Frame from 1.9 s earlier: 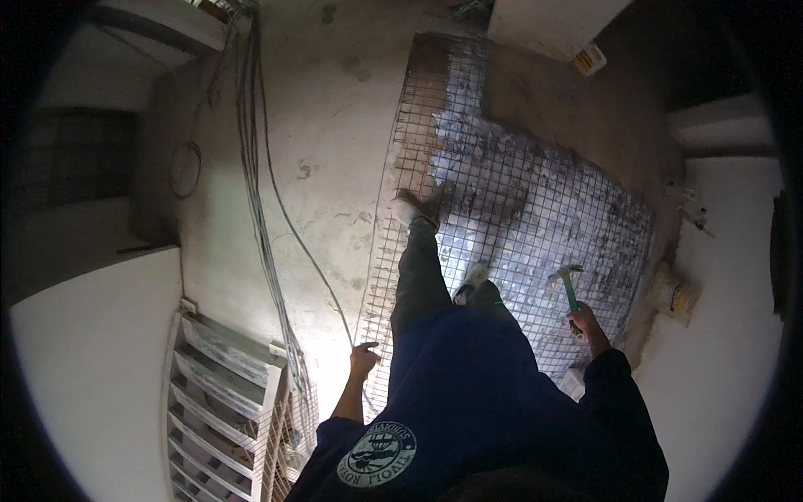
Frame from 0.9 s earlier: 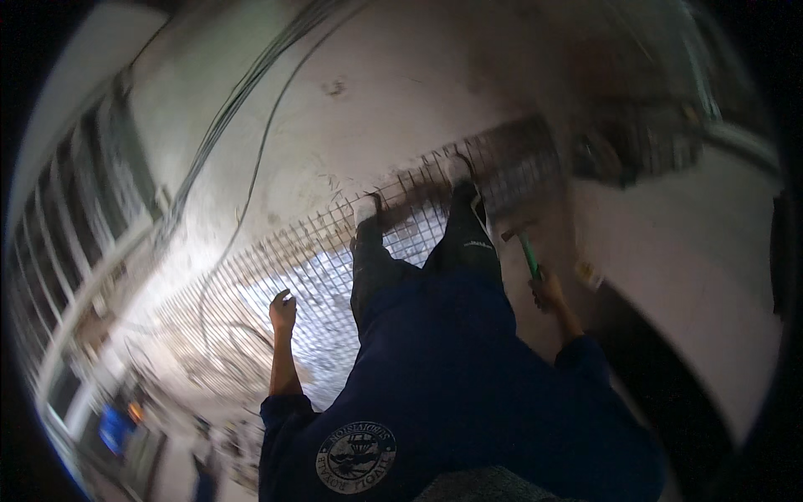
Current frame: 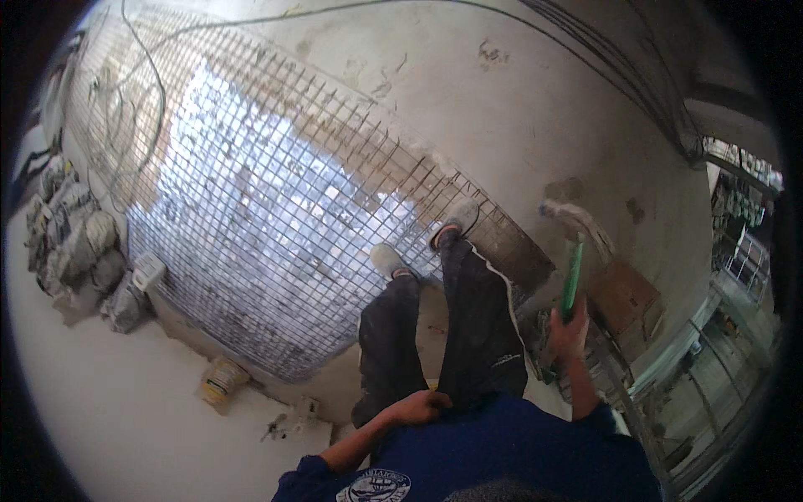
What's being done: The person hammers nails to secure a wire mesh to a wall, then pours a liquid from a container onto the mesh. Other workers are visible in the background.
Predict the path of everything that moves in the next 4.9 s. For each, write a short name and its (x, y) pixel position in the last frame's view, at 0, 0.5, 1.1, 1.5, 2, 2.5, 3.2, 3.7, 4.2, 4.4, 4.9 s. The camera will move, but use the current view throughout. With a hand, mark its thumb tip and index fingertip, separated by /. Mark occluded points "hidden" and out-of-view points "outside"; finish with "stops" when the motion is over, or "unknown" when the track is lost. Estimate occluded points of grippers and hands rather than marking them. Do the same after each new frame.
claw hammer with green handle: (575, 266) (462, 180) (442, 181) (438, 174) (449, 170) (441, 174) (444, 177) (502, 192) (507, 212) (468, 199) (439, 197)
left hand: (437, 412)/(450, 406) (394, 216)/(391, 210) (394, 174)/(389, 179) (395, 173)/(387, 180) (395, 173)/(388, 181) (394, 174)/(385, 182) (394, 173)/(385, 183) (389, 172)/(380, 160) (382, 175)/(382, 160) (377, 177)/(380, 159) (376, 179)/(379, 159)
right hand: (555, 309)/(567, 288) (471, 192)/(472, 186) (448, 187)/(452, 179) (444, 179)/(450, 173) (452, 176)/(457, 171) (444, 180)/(449, 174) (445, 184)/(451, 179) (503, 206)/(506, 208) (510, 234)/(512, 232) (477, 207)/(476, 199) (443, 204)/(446, 195)

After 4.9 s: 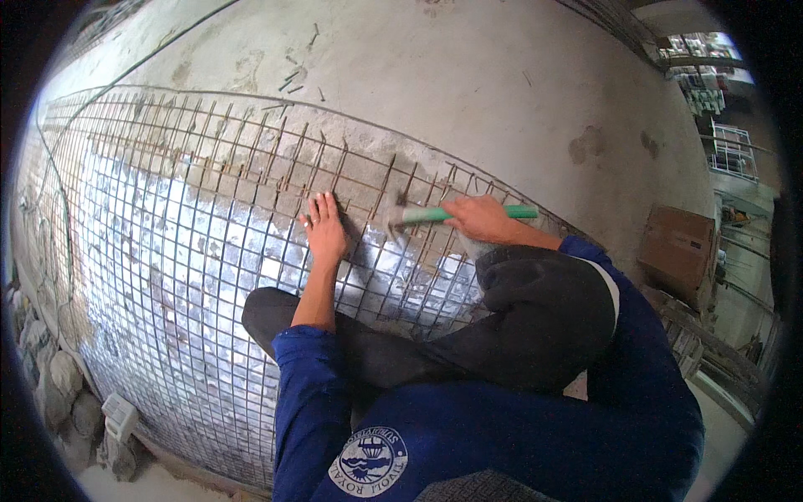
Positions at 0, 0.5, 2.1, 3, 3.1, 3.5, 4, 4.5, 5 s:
claw hammer with green handle: (439, 215) (453, 188) (540, 171) hidden hidden hidden (399, 99) (413, 69) (412, 87)
left hand: (332, 224)/(325, 193) (331, 220)/(326, 190) (353, 199)/(345, 181) (354, 190)/(347, 173) (347, 198)/(338, 177) (214, 293)/(193, 275) (456, 467)/(453, 456) outside outside
right hand: (451, 222)/(450, 207) (457, 203)/(462, 194) (539, 196)/(547, 186) (492, 219)/(495, 194) (481, 214)/(483, 191) (482, 195)/(480, 178) (424, 108)/(405, 87) (449, 74)/(426, 61) (502, 152)/(504, 151)

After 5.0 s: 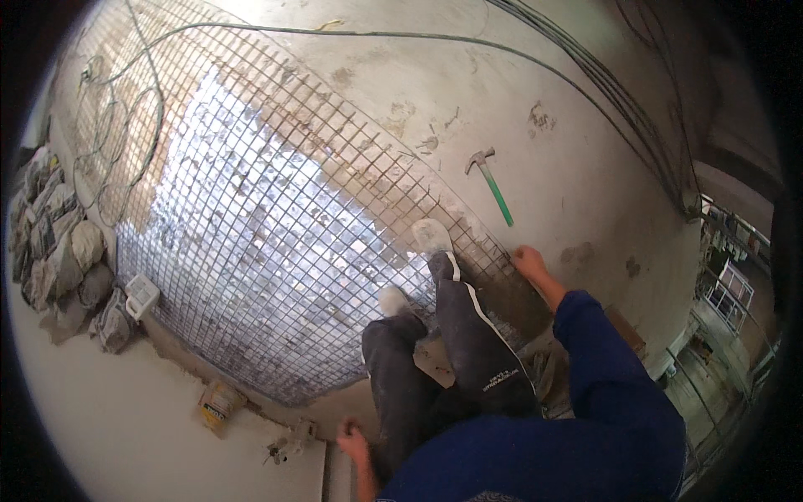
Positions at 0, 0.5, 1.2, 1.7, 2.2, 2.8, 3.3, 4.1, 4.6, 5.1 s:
small bunch of nails: (427, 146) (427, 146) (427, 146) (419, 154) (421, 166) (390, 143) (316, 287) hidden hidden hidden
left hand: (356, 423)/(354, 419) (389, 192)/(383, 187) (409, 162)/(404, 160) (398, 155)/(397, 149) (400, 161)/(403, 154) (397, 149)/(388, 141) (326, 286)/(322, 283) (338, 384)/(333, 378) (293, 344)/(290, 348) (165, 211)/(172, 216)
right hand: (514, 259)/(516, 255) (440, 166)/(446, 167) (438, 147)/(442, 136) (427, 156)/(421, 151) (421, 170)/(425, 159) (416, 177)/(418, 164) (416, 174)/(418, 171) (498, 279)/(503, 272) (488, 298)/(494, 296) (446, 100)/(453, 100)

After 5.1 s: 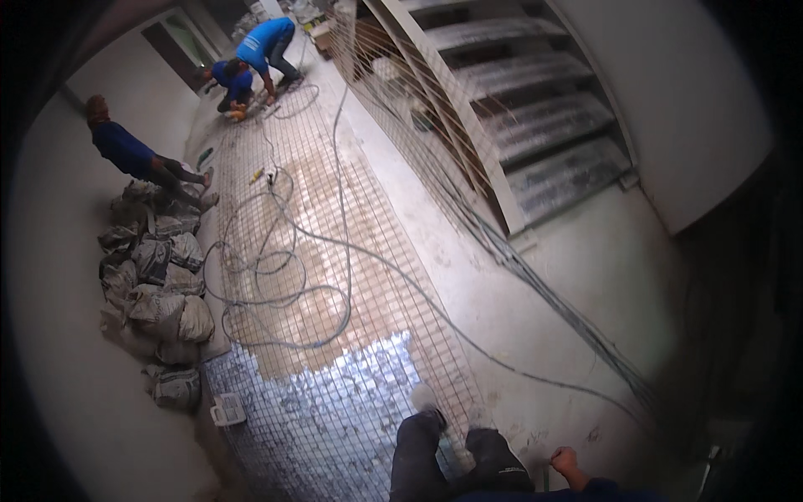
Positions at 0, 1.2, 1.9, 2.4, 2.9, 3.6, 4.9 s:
loose rusty wire mesh panel: (408, 119) (408, 119) (408, 119) (408, 119) (375, 54) (344, 18) (342, 38)
left hand: (387, 469)/(382, 466) (334, 228)/(338, 222) (316, 210)/(315, 217) (303, 212)/(305, 214) (308, 88)/(310, 89) (342, 20)/(346, 16) (341, 30)/(346, 29)
right hand: (550, 462)/(553, 461) (490, 195)/(491, 196) (434, 182)/(435, 182) (426, 118)/(428, 121) (415, 69)/(416, 72) (369, 15)/(371, 14) (396, 83)/(401, 86)

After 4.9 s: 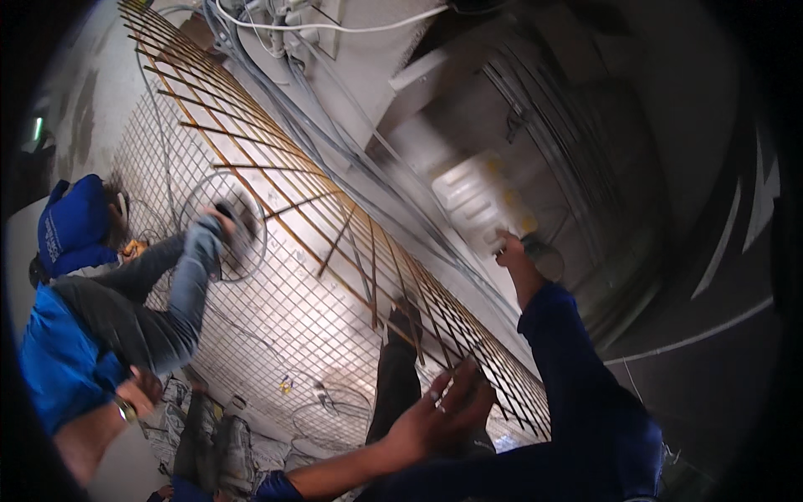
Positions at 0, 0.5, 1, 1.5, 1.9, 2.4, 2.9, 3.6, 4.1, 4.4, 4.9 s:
white Redifix jug with yellow cap: (492, 228) (499, 246) (543, 274) hidden outside (528, 499) outside (501, 500) outside outside (486, 499)
loose rusty wire mesh panel: (345, 220) (358, 210) (351, 241) (543, 378) (530, 315) (509, 227) stops
left hand: (472, 410)/(487, 390) (487, 392)/(498, 368) (458, 383)/(497, 368) (425, 322)/(453, 292) (449, 232)/(467, 196) (467, 365)/(474, 351) (557, 390)/(555, 385) (605, 434)/(602, 432) (583, 451)/(581, 449) (573, 476)/(570, 476) outside
right hand: (489, 239)/(493, 231) (508, 252)/(511, 246) (555, 323)/(564, 296) unknown

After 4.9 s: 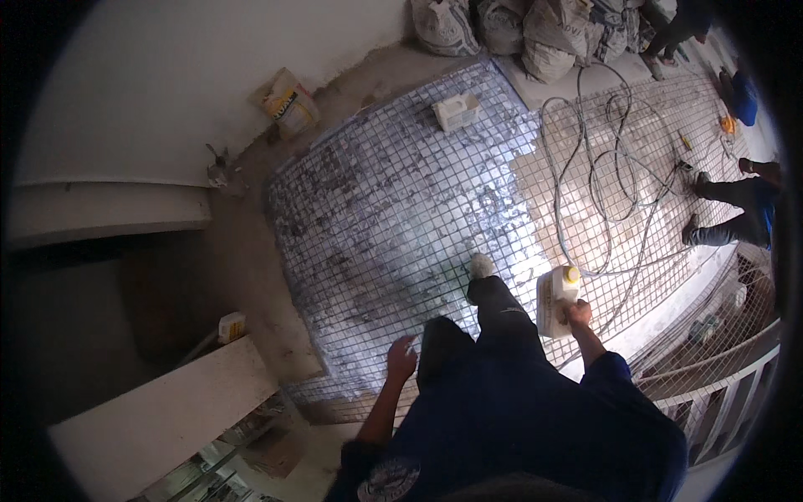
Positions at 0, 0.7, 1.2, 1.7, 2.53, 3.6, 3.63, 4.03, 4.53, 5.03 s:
white Redifix jug with yellow cap: (558, 300) (499, 259) (433, 256) (402, 347) (327, 394) stops
cut-open white plastic jug: (457, 112) (457, 112) (454, 114) (469, 230) (405, 372) (410, 366) (409, 367) (401, 377) (417, 361) (417, 361)
left hand: (414, 354)/(415, 341) (413, 186)/(415, 187) (449, 107)/(450, 95) (456, 209)/(473, 208) (404, 363)/(413, 368) (409, 370)/(421, 374) (410, 372)/(420, 376) (405, 379)/(409, 387) (405, 364)/(409, 362) (415, 353)/(422, 352)
right hand: (564, 304)/(570, 308) (499, 276)/(501, 276) (415, 273)/(420, 279) (385, 346)/(387, 350) (320, 392)/(320, 393) (319, 394)/(321, 397) stops

